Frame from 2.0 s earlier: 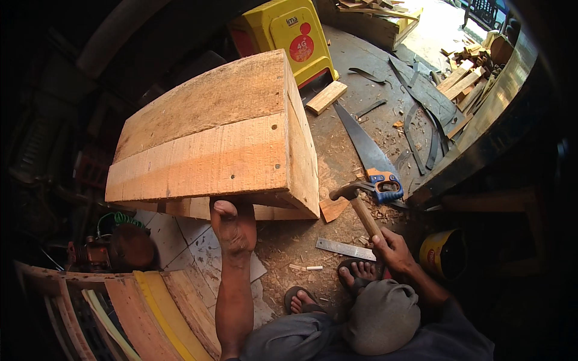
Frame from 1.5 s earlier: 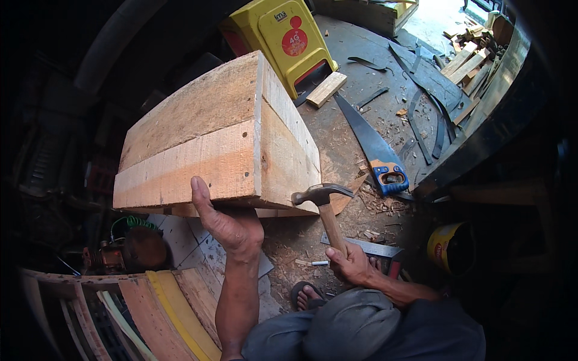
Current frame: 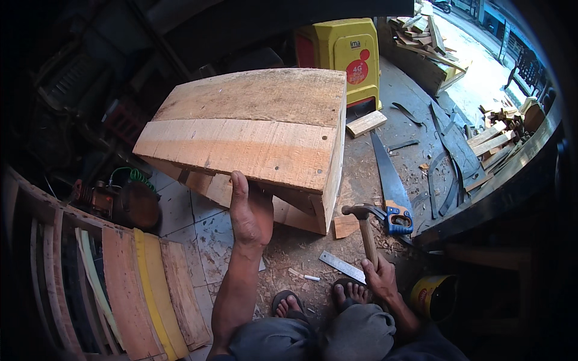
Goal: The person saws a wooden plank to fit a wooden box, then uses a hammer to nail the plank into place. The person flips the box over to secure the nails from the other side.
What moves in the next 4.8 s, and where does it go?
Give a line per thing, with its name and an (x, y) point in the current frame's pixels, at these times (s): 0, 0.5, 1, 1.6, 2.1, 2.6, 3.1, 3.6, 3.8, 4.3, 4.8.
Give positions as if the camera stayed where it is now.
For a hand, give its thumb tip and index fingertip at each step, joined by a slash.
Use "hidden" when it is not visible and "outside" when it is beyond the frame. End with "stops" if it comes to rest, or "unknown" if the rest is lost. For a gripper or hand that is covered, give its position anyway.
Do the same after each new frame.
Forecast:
wooden box: (253, 144) (306, 138) (321, 156) (298, 133) (244, 137) (244, 137) (244, 137) (244, 137) (244, 137) (222, 151) (211, 162)
claw hammer with wooden handle: (368, 236) (379, 251) (381, 262) (381, 262) (381, 262) (383, 253) (387, 240) (355, 152) (379, 137) (369, 163) hidden
steel nail: hidden hidden hidden hidden (407, 258) (288, 142) (291, 150) (289, 155) (303, 151) (287, 178) (287, 178)
left hand: (231, 173)/(247, 154) (238, 197)/(231, 172) (245, 193)/(239, 165) (261, 203)/(255, 174) (364, 286)/(371, 246) (299, 154)/(292, 147) (309, 157)/(301, 151) (306, 165)/(299, 159) (325, 163)/(317, 153) (249, 107)/(238, 99) (238, 115)/(231, 105)
right hand: (363, 261)/(368, 264) (374, 271)/(380, 273) (436, 298)/(436, 298) (436, 289)/(438, 289) (417, 256)/(408, 255) (374, 270)/(388, 263) (390, 268)/(398, 261) (412, 223)/(411, 170) (426, 228)/(426, 175) (431, 224)/(441, 180) (546, 223)/(533, 167)

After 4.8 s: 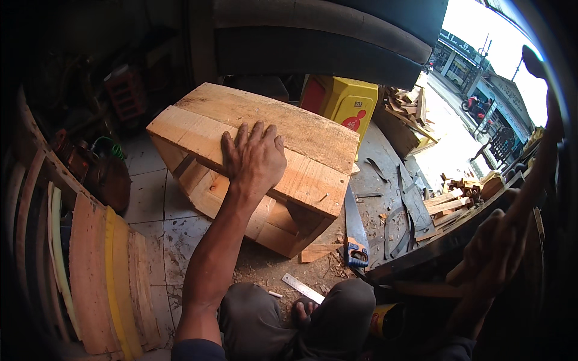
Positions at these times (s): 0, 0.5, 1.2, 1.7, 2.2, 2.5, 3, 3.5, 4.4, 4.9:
wooden box: (253, 167) (255, 164) (262, 164) (235, 168) (284, 165) (263, 168) (283, 172) (320, 164) (301, 159) (323, 156)
claw hammer with wooden handle: (545, 144) (434, 196) (389, 206) (490, 142) (392, 211) (374, 210) (389, 249) (327, 280) (350, 245) (377, 238)
left hand: (281, 136)/(271, 124) (289, 137)/(280, 127) (293, 138)/(287, 133) (286, 139)/(281, 135) (294, 143)/(290, 136) (287, 143)/(284, 135) (324, 173)/(320, 158) (353, 178)/(357, 158) (373, 139)/(367, 126) (327, 184)/(365, 176)
right hand: (488, 242)/(482, 216) (442, 253)/(443, 241) (453, 262)/(450, 245) (450, 239)/(454, 235) (410, 253)/(427, 244) (401, 249)/(418, 240) (372, 278)/(378, 277) (326, 302)/(331, 303) (348, 262)/(342, 271) (356, 258)/(354, 261)

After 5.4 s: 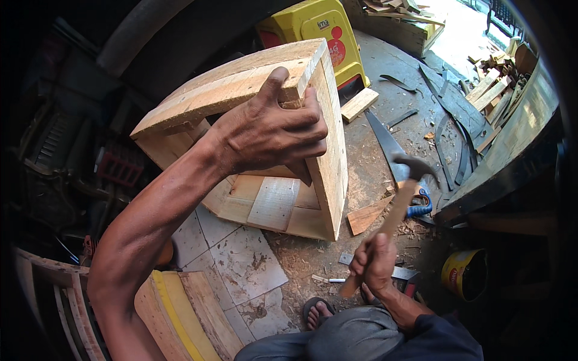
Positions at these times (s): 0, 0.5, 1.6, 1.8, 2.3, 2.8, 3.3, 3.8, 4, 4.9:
wooden box: (253, 140) (245, 145) (248, 143) (253, 144) (240, 152) (291, 151) (266, 171) (229, 189) (251, 188) (247, 199)
claw hammer with wooden handle: (399, 208) (415, 193) (376, 203) (344, 214) (409, 238) (413, 248) stops
left hand: (295, 130)/(308, 128) (292, 135)/(297, 135) (285, 134)/(295, 136) (278, 135)/(291, 136) (286, 199)/(282, 177) (304, 179)/(279, 168) (257, 213)/(235, 202) (205, 276)/(201, 255) (192, 262)/(190, 236) (195, 79)/(187, 118)
right hand: (384, 232)/(369, 238) (401, 232)/(381, 238) (363, 239)/(351, 243) (344, 241)/(344, 244) (406, 258)/(414, 258) (464, 260)/(464, 258) (460, 271)/(459, 271) (418, 278)/(417, 264) (374, 290)/(371, 278) (356, 148)/(348, 156)

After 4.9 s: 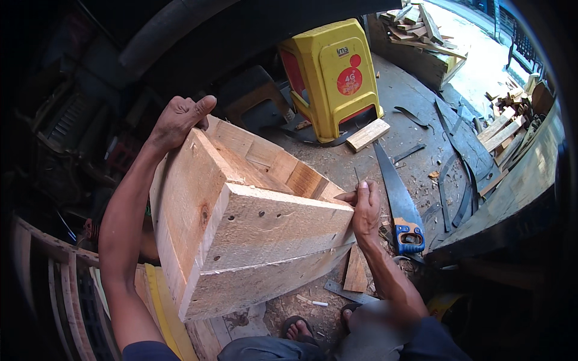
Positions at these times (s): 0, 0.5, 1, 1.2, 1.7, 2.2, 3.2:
wooden box: (248, 217) (230, 199) (216, 219) stops
claw hammer with wooden handle: (404, 284) (404, 284) (404, 284) (404, 284) (404, 284) (407, 267) (358, 219)
steel nail: (357, 175) (311, 251) (341, 199) (255, 230) (261, 234) (263, 224) (271, 242)
left hand: (214, 96)/(204, 130) (266, 144)/(238, 152) (262, 238)/(276, 185) (250, 273)/(253, 250) (263, 256)/(262, 247) (264, 249)/(263, 238) (253, 188)/(264, 185)
right hand: (363, 180)/(355, 187) (316, 256)/(311, 262) (345, 219)/(329, 222) (282, 258)/(275, 251) (400, 310)/(413, 297) (411, 285)/(422, 264) (416, 309)/(413, 242)

